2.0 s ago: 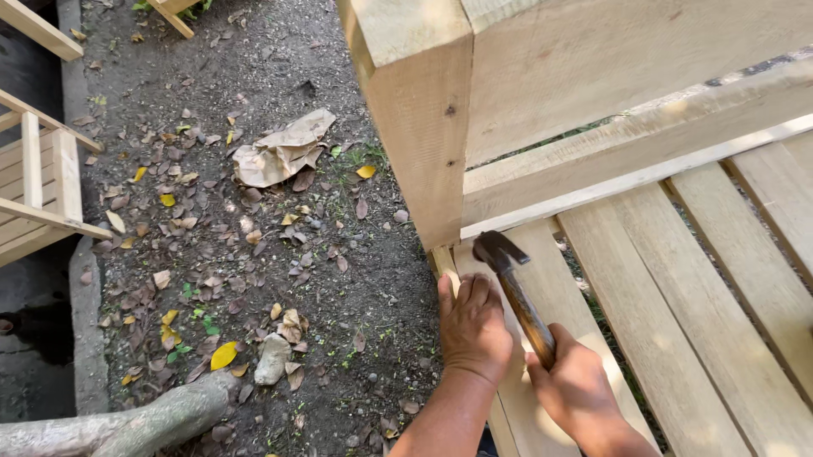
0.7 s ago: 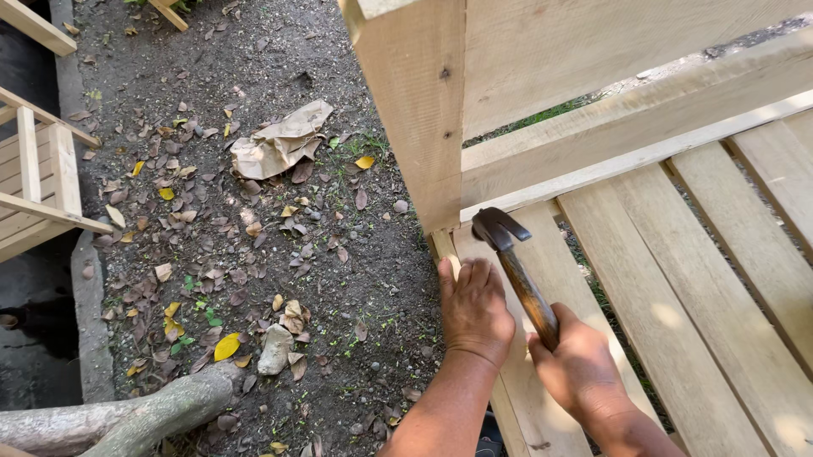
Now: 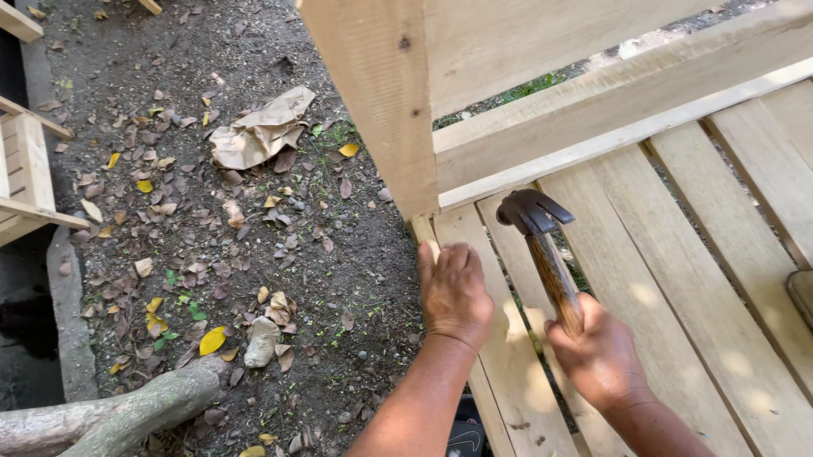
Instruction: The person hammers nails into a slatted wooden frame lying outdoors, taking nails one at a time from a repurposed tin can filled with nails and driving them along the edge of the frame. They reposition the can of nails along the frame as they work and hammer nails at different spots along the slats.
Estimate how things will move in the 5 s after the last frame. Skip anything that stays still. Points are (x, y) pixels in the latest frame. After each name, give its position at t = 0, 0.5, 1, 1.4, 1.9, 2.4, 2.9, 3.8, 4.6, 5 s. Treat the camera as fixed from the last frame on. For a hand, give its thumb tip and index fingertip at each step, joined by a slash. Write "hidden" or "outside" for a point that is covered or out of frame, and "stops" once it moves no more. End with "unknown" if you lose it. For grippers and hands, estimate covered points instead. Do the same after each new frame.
claw hammer with wooden handle: (549, 264) (600, 234) (596, 263) (591, 262) (593, 264) (597, 264) (607, 264) (553, 272) (545, 263) (540, 253)
small steel nail: hidden hidden hidden hidden hidden hidden outside (488, 210) stops
left hand: (472, 275)/(471, 252) (677, 242)/(708, 207) outside outside outside outside outside (495, 205)/(493, 200) (498, 203)/(494, 209) (498, 205)/(494, 209)
right hand: (549, 325)/(564, 324) (596, 325)/(604, 318) (579, 324)/(585, 316) (574, 326)/(577, 320) (576, 326)/(582, 321) (577, 330)/(584, 320) (575, 321)/(588, 321) (559, 329)/(578, 328) (537, 317)/(551, 308) (532, 308)/(547, 297)

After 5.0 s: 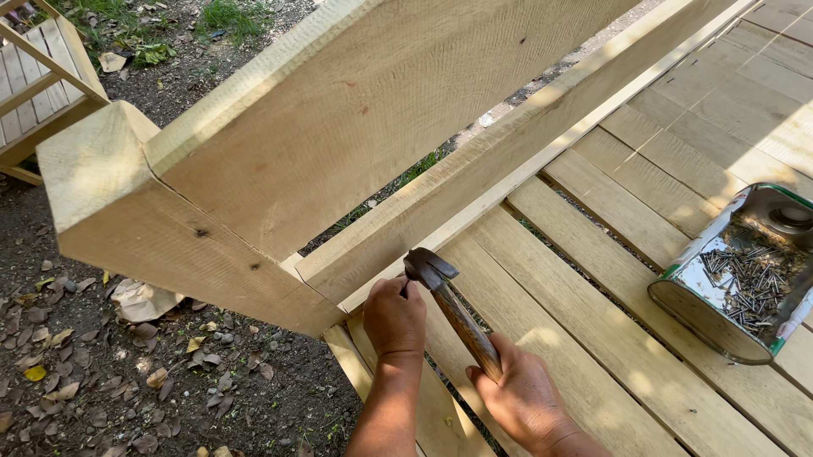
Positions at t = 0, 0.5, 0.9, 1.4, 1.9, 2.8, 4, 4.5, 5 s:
claw hammer with wooden handle: (459, 315) (468, 318) (462, 317) (457, 324) (458, 314) (459, 319) (518, 295) (521, 290) (527, 285)
left hand: (411, 280)/(410, 285) (410, 303)/(407, 299) (412, 308)/(410, 308) (411, 309)/(411, 308) (411, 309)/(411, 308) (417, 305)/(415, 306) (431, 283)/(433, 282) (774, 267)/(783, 266) (756, 317)/(743, 288)
right hand: (468, 372)/(480, 355) (474, 375)/(485, 362) (473, 376)/(485, 361) (474, 377)/(481, 360) (471, 371)/(486, 341) (479, 371)/(489, 342) (517, 354)/(531, 346) (515, 348)/(529, 345) (516, 344)/(528, 345)

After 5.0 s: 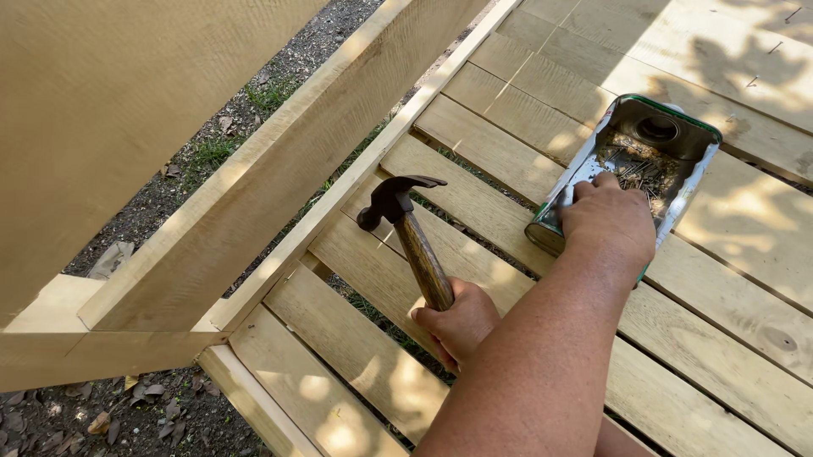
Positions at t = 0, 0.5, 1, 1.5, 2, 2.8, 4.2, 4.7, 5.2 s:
claw hammer with wooden handle: (418, 249) (422, 250) (426, 251) (403, 239) (413, 232) (413, 239) (394, 256) (388, 247) (401, 235)
small steel nail: hidden hidden hidden (451, 193) (309, 259) (345, 232) (338, 231) (340, 231) hidden
left hand: (637, 232)/(627, 205) (641, 227)/(635, 228) (630, 213)/(629, 210) (461, 194)/(466, 179) (326, 230)/(324, 230) (346, 225)/(344, 225) (338, 225)/(340, 222) (337, 225)/(340, 222) (356, 254)/(356, 253)
right hand: (415, 312)/(428, 310) (417, 314)/(430, 314) (419, 314)/(432, 314) (427, 305)/(442, 298) (420, 287)/(438, 263) (418, 293)/(440, 270) (408, 305)/(427, 295) (401, 300)/(421, 294) (406, 293)/(432, 291)

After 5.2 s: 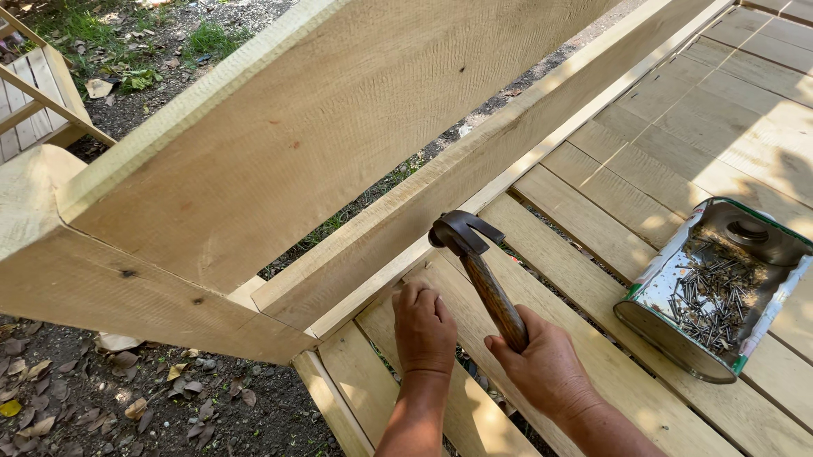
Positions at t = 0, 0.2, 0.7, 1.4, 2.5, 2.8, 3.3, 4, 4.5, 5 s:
claw hammer with wooden handle: (488, 286) (476, 298) (476, 295) (471, 292) (475, 293) (473, 291) (511, 278) (593, 250) (600, 243) (588, 250)
left hand: (437, 295)/(437, 294) (439, 297)/(440, 298) (438, 298)/(440, 298) (437, 299)/(439, 298) (442, 295)/(441, 293) (442, 294)/(441, 292) (452, 270)/(453, 268) (773, 303)/(768, 288) (731, 319)/(722, 312) (741, 300)/(735, 302)
right hand: (487, 341)/(510, 344) (481, 347)/(497, 340) (487, 345)/(499, 336) (486, 349)/(496, 335) (496, 349)/(505, 340) (497, 350)/(504, 338) (514, 337)/(537, 339) (572, 299)/(586, 302) (576, 292)/(587, 288) (565, 295)/(581, 301)

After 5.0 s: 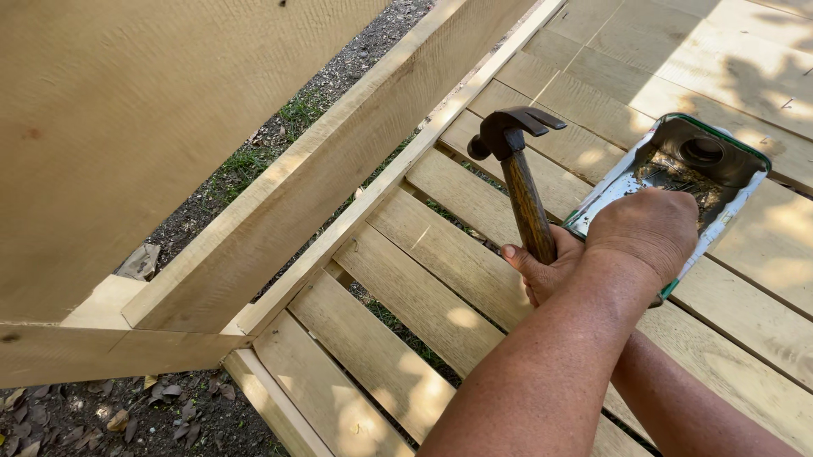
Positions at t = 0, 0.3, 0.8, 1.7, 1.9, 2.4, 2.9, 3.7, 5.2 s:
claw hammer with wooden handle: (523, 193) (504, 187) (482, 209) (486, 210) (484, 207) (475, 209) (468, 225) (440, 233) (457, 230)
left hand: (679, 223)/(675, 226) (660, 215)/(649, 218) (618, 184)/(625, 180) (389, 213)/(390, 212) (389, 207)/(388, 207) (391, 206)/(391, 206) (392, 208)/(390, 206) (394, 209)/(391, 207) (385, 217)/(383, 215)
right hand: (503, 245)/(524, 248) (486, 243)/(506, 245) (469, 261)/(492, 272) (468, 248)/(490, 260) (469, 249)/(490, 261) (462, 257)/(485, 261) (455, 270)/(481, 267) (444, 285)/(470, 287) (453, 284)/(480, 280)

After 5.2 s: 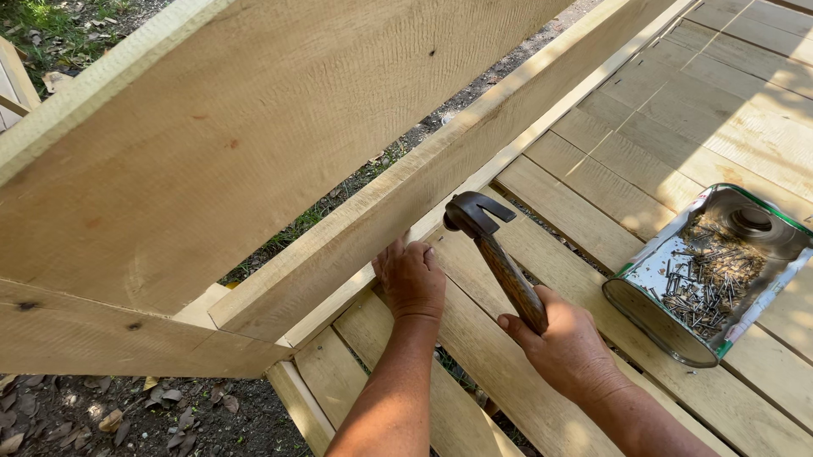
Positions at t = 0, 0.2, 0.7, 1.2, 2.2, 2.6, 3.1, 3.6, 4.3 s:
claw hammer with wooden handle: (504, 269) (489, 274) (493, 262) (497, 280) (543, 261) (541, 264) (546, 263) (551, 262) (544, 256)
small steel nail: hidden hidden hidden hidden hidden hidden hidden (683, 257) (653, 233)
left hand: (430, 247)/(427, 245) (425, 250)/(423, 241) (416, 252)/(411, 222) (414, 255)/(407, 218) (673, 271)/(694, 263) (711, 315)/(711, 311) (704, 285)/(712, 269) (686, 259)/(685, 256) (648, 218)/(651, 222)
right hand: (497, 322)/(522, 321) (492, 323)/(515, 323) (492, 314)/(516, 315) (481, 327)/(505, 340) (525, 302)/(540, 307) (514, 304)/(533, 313) (521, 298)/(536, 308) (525, 300)/(547, 327) (527, 303)/(538, 321)

